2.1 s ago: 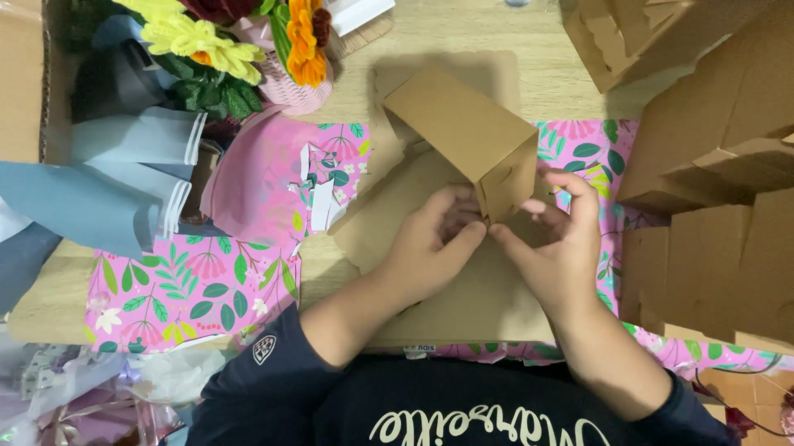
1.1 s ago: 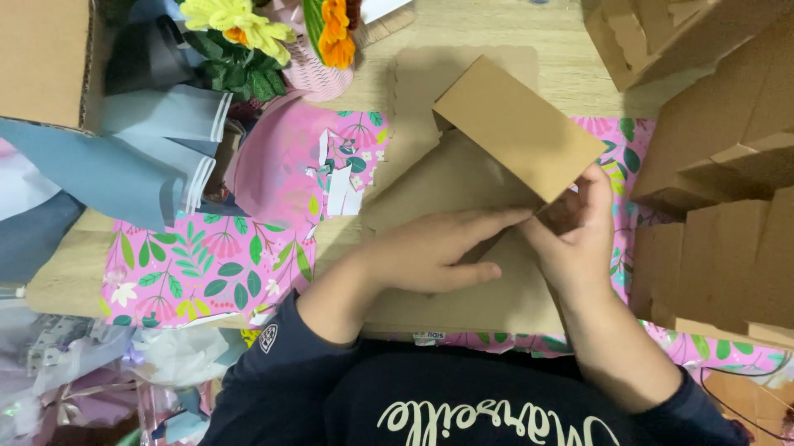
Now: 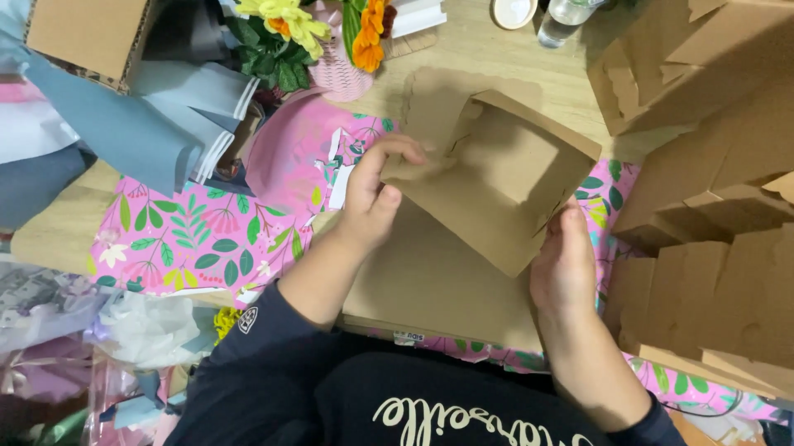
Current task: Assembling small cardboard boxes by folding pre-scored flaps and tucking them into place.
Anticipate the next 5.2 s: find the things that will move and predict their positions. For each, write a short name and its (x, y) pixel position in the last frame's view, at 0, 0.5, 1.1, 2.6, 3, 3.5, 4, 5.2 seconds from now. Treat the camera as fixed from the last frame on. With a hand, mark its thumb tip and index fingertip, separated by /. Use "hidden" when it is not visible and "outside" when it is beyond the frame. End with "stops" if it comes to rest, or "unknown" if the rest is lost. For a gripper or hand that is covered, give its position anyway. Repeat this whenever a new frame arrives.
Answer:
small brown folding cardboard box: (494, 176) (461, 185) (480, 186) (460, 189) (455, 198) (455, 209) (443, 203) (438, 203)
left hand: (387, 189)/(417, 158) (352, 196)/(384, 163) (435, 235)/(424, 162) (498, 284)/(468, 283) (486, 253)/(498, 231) (489, 267)/(509, 240) (483, 256)/(479, 258) (475, 277)/(530, 259)
right hand: (570, 208)/(559, 176) (493, 272)/(524, 226) (517, 277)/(520, 266) (533, 254)/(540, 263) (536, 253)/(535, 271) (531, 260)/(534, 272) (526, 254)/(526, 264) (504, 268)/(511, 276)

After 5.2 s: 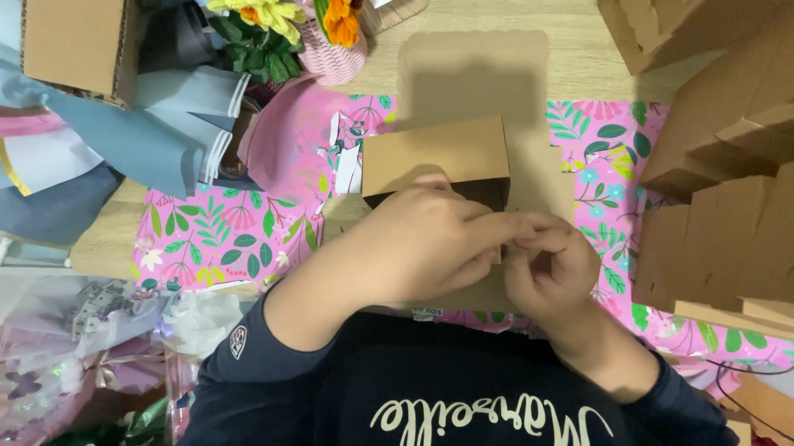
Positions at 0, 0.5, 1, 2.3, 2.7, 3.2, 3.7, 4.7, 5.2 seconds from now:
small brown folding cardboard box: (437, 176) (448, 179) (445, 182) (445, 181) (431, 175) (464, 182) (465, 188) stops
left hand: (480, 249)/(537, 223) (488, 250)/(478, 234) (478, 272)/(482, 234) (480, 265)/(477, 257) (478, 278)/(470, 278) (498, 316)/(495, 289) (405, 293)/(406, 253) (393, 277)/(388, 264) (401, 268)/(394, 251)
right hand: (517, 236)/(525, 244) (520, 239)/(529, 244) (518, 246)/(519, 248) (515, 239)/(510, 244) (505, 260)/(491, 251) (505, 265)/(519, 246) (524, 267)/(527, 260) (528, 271)/(520, 250) (515, 269)/(511, 261)

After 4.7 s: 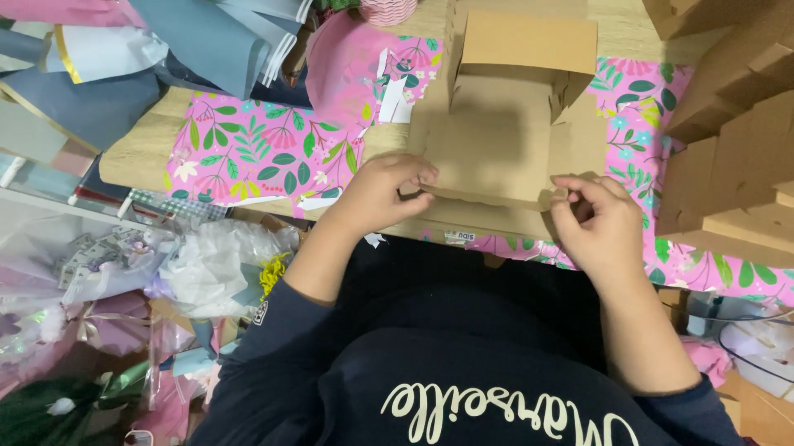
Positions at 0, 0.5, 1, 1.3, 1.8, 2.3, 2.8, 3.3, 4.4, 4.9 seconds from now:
small brown folding cardboard box: (509, 109) (510, 107) (506, 106) (514, 109) (521, 125) (520, 126) (516, 118) (501, 135) (480, 128) (484, 128)
left hand: (434, 194)/(431, 179) (445, 183)/(439, 166) (446, 190)/(446, 178) (440, 187)/(431, 137) (454, 209)/(458, 170) (452, 200)/(455, 180) (438, 188)/(443, 173) (504, 237)/(498, 220) (488, 229)/(486, 214) (487, 219)/(492, 213)
right hand: (561, 201)/(555, 180) (551, 194)/(548, 187) (550, 196)/(560, 187) (548, 199)/(554, 191) (553, 208)/(561, 176) (551, 200)/(554, 179) (560, 189)/(554, 194) (539, 212)/(528, 237) (511, 215)/(516, 232) (511, 208)/(518, 231)

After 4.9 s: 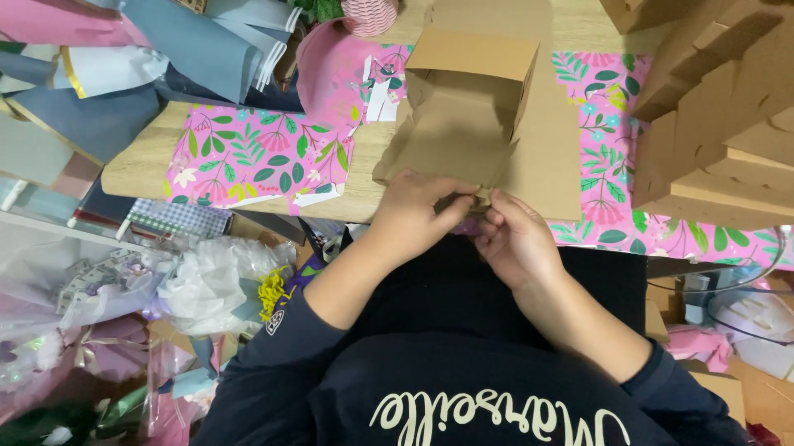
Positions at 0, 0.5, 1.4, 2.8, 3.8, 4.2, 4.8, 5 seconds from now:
small brown folding cardboard box: (462, 114) (459, 112) (482, 113) (475, 113) (486, 133) (486, 122) stops
left hand: (470, 196)/(475, 192) (469, 194)/(480, 187) (487, 194)/(497, 187) (485, 204)/(495, 194) (481, 218)/(496, 210) (489, 231)/(494, 199) (481, 217)/(482, 200) (484, 219)/(490, 205)
right hand: (493, 190)/(501, 210) (497, 190)/(497, 207) (514, 191)/(512, 208) (504, 204)/(507, 216) (497, 211)/(491, 209) (502, 209)/(493, 188) stops

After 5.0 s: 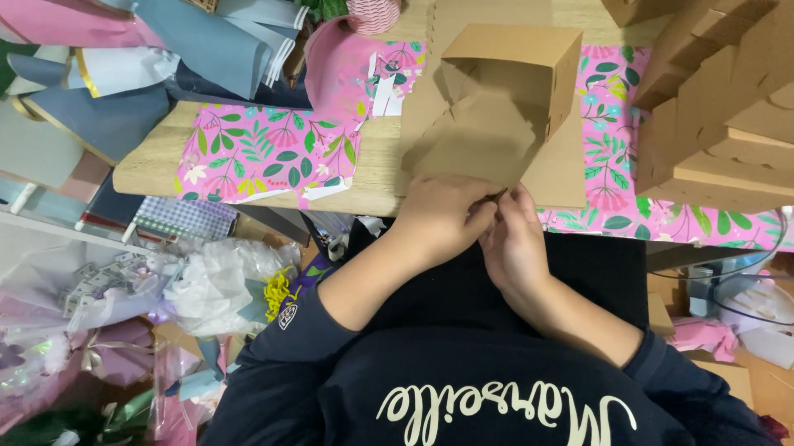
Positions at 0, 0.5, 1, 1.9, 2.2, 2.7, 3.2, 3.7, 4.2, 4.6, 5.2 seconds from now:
small brown folding cardboard box: (499, 111) (511, 112) (534, 117) (522, 109) (471, 121) (477, 117) (485, 107) (481, 105) (494, 106) (502, 87) (476, 24)
left hand: (495, 204)/(500, 192) (493, 211)/(501, 200) (491, 210)/(493, 202) (434, 181)/(439, 153) (428, 192)/(421, 139) (445, 190)/(435, 164) (448, 196)/(441, 167) (458, 183)/(449, 191) (458, 181)/(458, 188) (474, 167)/(479, 169) (471, 100)/(479, 108)
right hand: (505, 198)/(504, 175) (506, 197)/(512, 171) (503, 200)/(512, 181) (523, 182)/(519, 176) (544, 162)/(529, 163) (535, 157)/(549, 138) (454, 189)/(462, 184) (463, 180)/(469, 192) (474, 183)/(478, 185) (498, 150)/(501, 144) (498, 89)/(494, 91)

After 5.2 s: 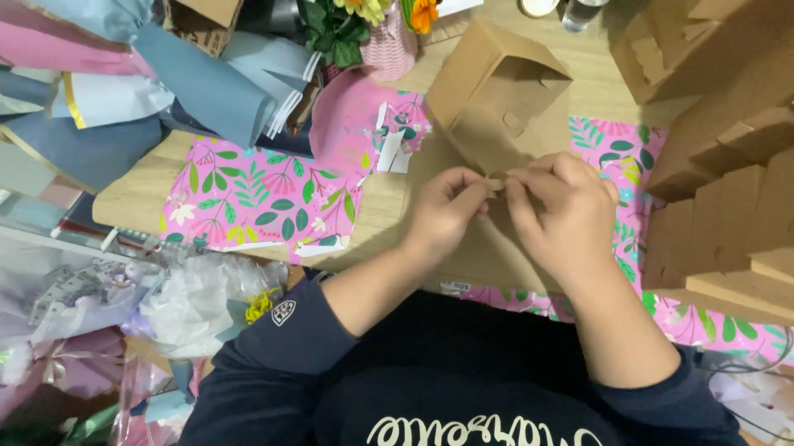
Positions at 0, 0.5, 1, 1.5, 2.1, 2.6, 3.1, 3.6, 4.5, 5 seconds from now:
small brown folding cardboard box: (499, 111) (514, 89) (519, 81) (514, 92) (510, 103) (525, 120) (544, 143) (549, 137) (558, 151) (552, 151)
left hand: (485, 184)/(493, 192) (490, 173)/(497, 177) (497, 176)/(502, 178) (497, 188)/(498, 194) (477, 188)/(482, 188) (466, 198)/(474, 196) (464, 208)/(464, 205) (465, 199)/(466, 204) (486, 217)/(488, 210) (479, 221)/(483, 221)
right hand: (515, 183)/(511, 183) (520, 173)/(512, 169) (531, 176)/(518, 170) (532, 178)/(516, 173) (499, 191)/(491, 188) (481, 200)/(479, 196) (477, 216)/(476, 213) (478, 206)/(477, 205) (498, 222)/(497, 224) (498, 223)/(502, 224)

